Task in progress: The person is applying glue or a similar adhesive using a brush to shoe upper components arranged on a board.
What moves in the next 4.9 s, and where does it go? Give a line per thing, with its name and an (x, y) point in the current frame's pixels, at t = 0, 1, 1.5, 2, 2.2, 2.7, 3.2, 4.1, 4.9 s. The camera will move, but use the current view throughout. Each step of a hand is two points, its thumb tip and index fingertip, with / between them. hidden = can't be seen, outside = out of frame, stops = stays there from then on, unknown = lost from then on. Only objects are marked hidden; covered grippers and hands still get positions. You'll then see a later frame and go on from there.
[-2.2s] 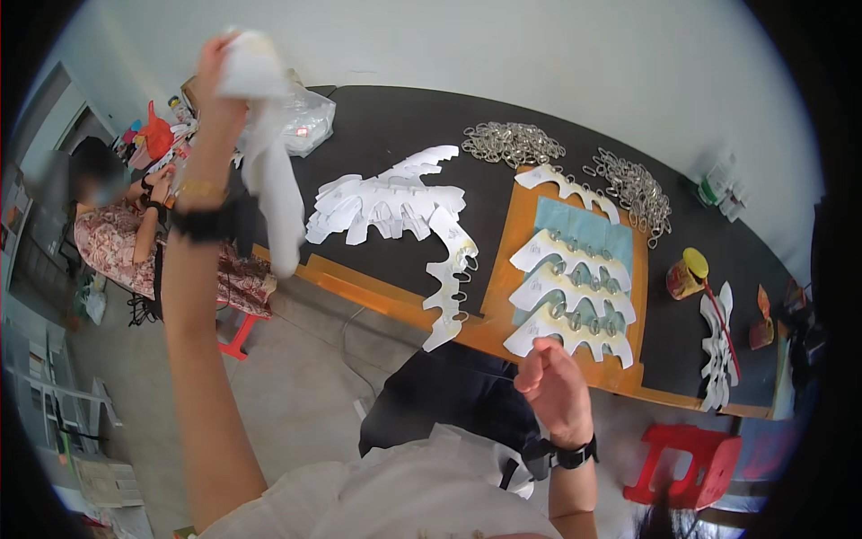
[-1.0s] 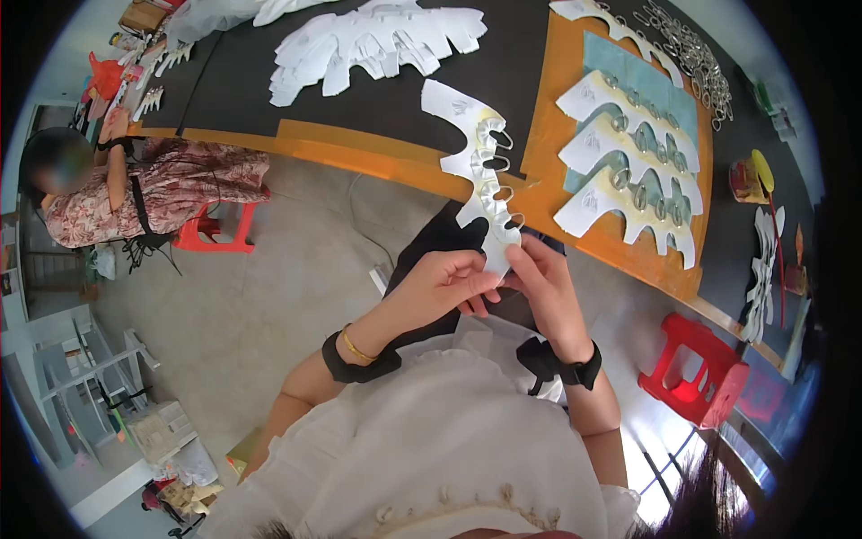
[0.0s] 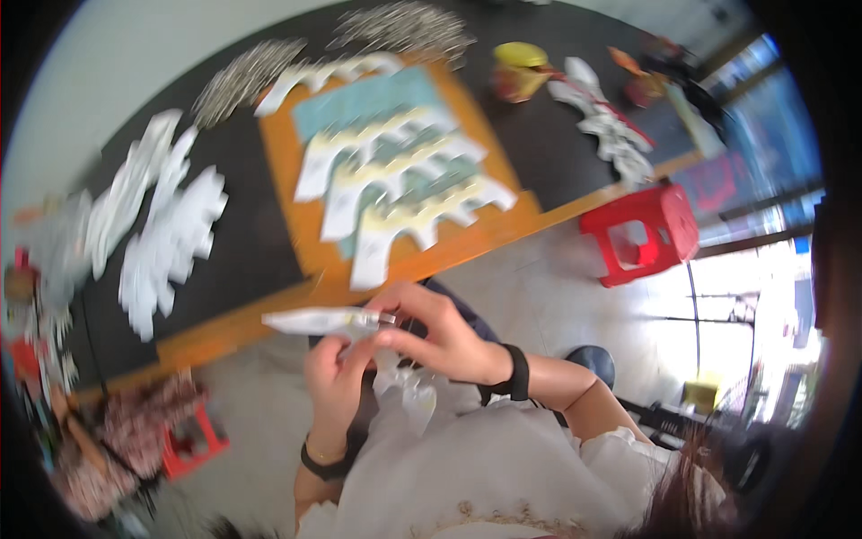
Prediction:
white shoe upper piece with metal rings: (370, 330) (716, 131) (611, 106) stops
white shoe upper piece with metal rings: (370, 139) (370, 139) (370, 139) (370, 139) (372, 135) (380, 129) (269, 287) (335, 298) (313, 299)
left hand: (370, 338)/(366, 338) (427, 328)/(428, 312) (411, 328)/(410, 317) (309, 187)/(289, 173) (338, 155)/(310, 146) (321, 139)/(309, 130) (291, 313)/(258, 300) (335, 337)/(353, 324) (324, 342)/(333, 330)
right hand: (378, 345)/(374, 317) (703, 141)/(696, 134) (624, 116)/(624, 97) (641, 117)/(631, 114) (645, 116)/(638, 112) (717, 161)/(712, 141) (394, 339)/(374, 293) (389, 340)/(388, 296) (409, 341)/(400, 333)

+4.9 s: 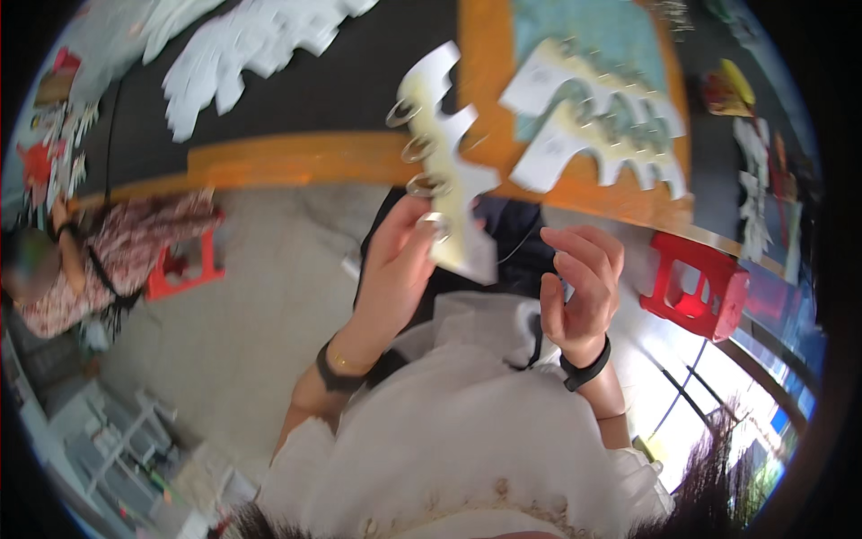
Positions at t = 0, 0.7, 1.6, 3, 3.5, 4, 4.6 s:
white shoe upper piece with metal rings: (442, 162) (398, 148) (602, 37) stops
red-handled glue brush: (769, 175) (769, 175) (769, 175) (783, 185) hidden hidden (680, 19)
left hand: (433, 219)/(449, 210) (355, 209)/(369, 176) (574, 20)/(562, 4) (708, 101)/(729, 84) (703, 117)/(735, 72) (586, 20)/(576, 10) (527, 59)/(543, 16)
right hand: (541, 267)/(551, 256) (460, 56)/(428, 31) (728, 171)/(718, 149) (798, 210)/(789, 195) (810, 225)/(811, 216) unknown

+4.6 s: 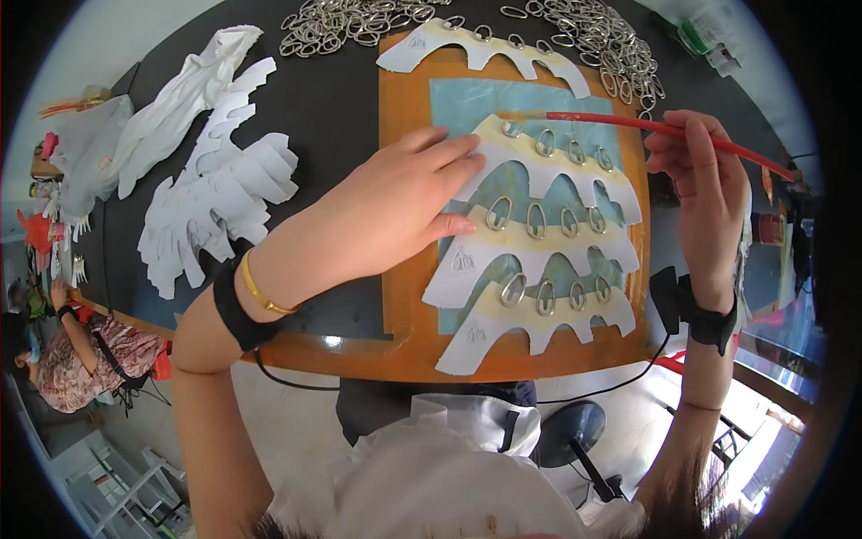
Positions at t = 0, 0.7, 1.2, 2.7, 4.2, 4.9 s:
red-handled glue brush: (646, 125) (631, 113) (631, 115) (657, 140) (686, 184) (697, 207)
right hand: (698, 125)/(664, 116) (679, 109)/(648, 102) (682, 110)/(650, 104) (713, 144)/(685, 136) (721, 182)/(697, 178) (729, 215)/(707, 209)

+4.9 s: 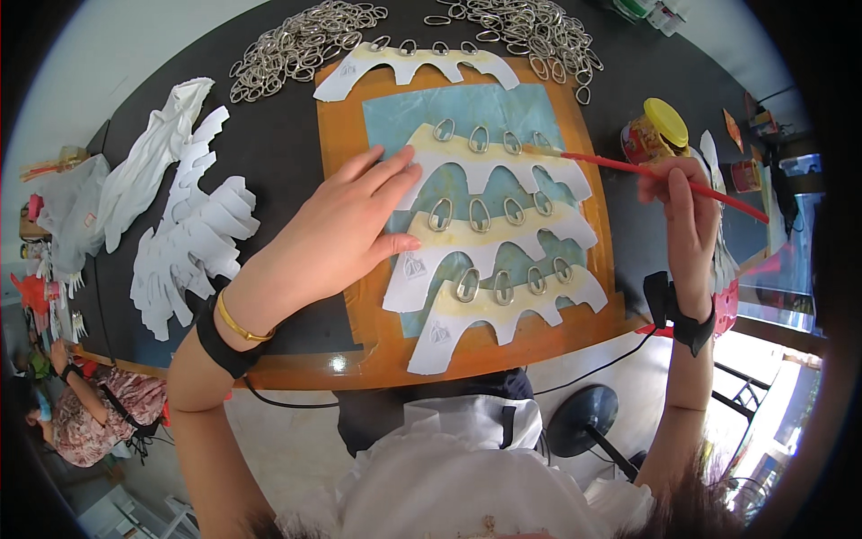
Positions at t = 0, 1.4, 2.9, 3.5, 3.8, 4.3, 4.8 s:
red-handled glue brush: (646, 171) (692, 196) (761, 216) (753, 212) (723, 214) (804, 218) (529, 340)
right hand: (682, 171)/(657, 170) (738, 215)/(719, 207) (772, 215)/(752, 213) (769, 215)/(749, 208) (747, 229)/(738, 221) (798, 323)/(803, 289) (532, 345)/(527, 340)

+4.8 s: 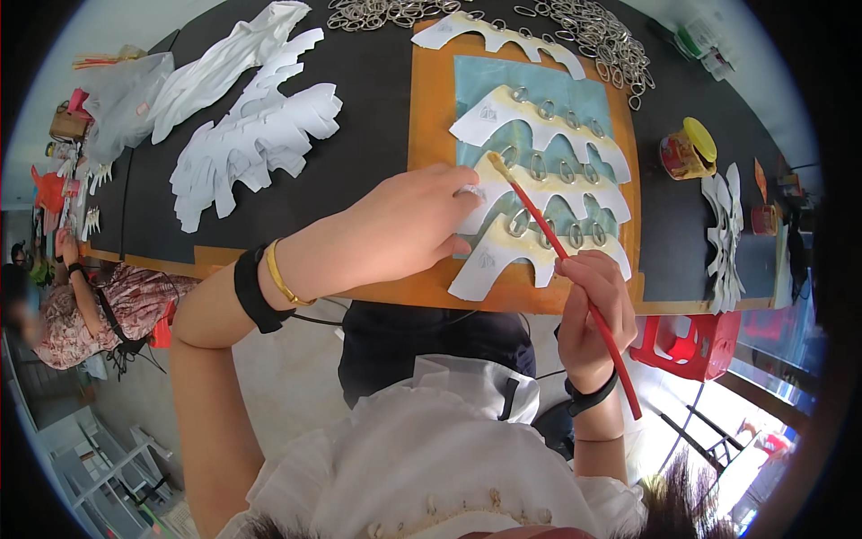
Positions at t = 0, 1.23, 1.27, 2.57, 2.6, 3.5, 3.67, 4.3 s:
red-handled glue brush: (572, 269) (582, 247) (585, 249) (651, 248) (659, 247) (646, 268) (659, 261) (653, 268)
right hand: (573, 278)/(573, 265) (589, 255)/(581, 247) (599, 257)/(590, 250) (697, 284)/(678, 272) (706, 289)/(688, 277) (669, 285)/(651, 274) (693, 290)/(677, 276) (670, 284)/(658, 271)

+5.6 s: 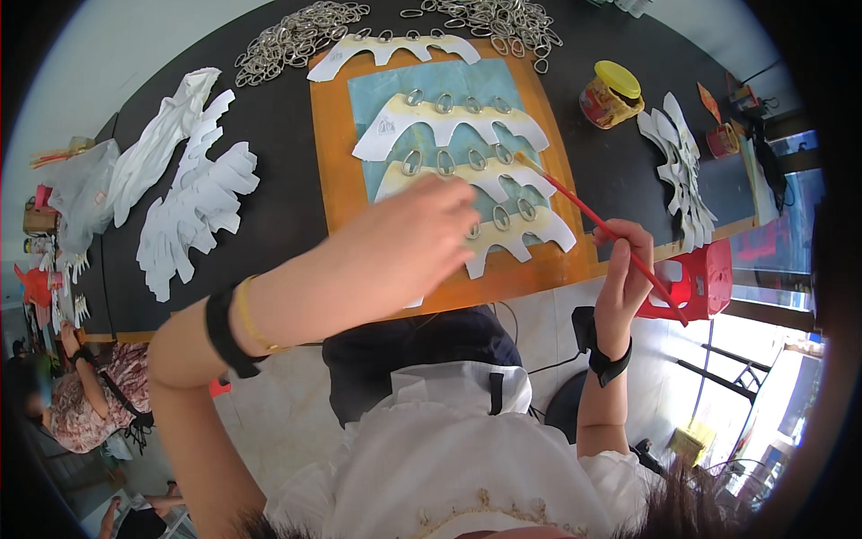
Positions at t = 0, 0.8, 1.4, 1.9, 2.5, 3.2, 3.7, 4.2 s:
red-handled glue brush: (609, 232) (606, 244) (665, 226) (712, 176) (709, 161) (700, 163) (764, 189) (627, 265)
left hand: (457, 253)/(469, 213) (496, 254)/(521, 204) (495, 254)/(525, 203) (492, 252)/(524, 195) (490, 257)/(527, 199) (499, 252)/(524, 193) (510, 248)/(520, 205) (391, 291)/(389, 267)
right hand: (620, 242)/(609, 229) (610, 257)/(603, 250) (691, 257)/(688, 243) (716, 179)/(708, 171) (709, 159)/(702, 155) (721, 196)/(715, 186) (779, 254)/(780, 238) (674, 323)/(662, 303)

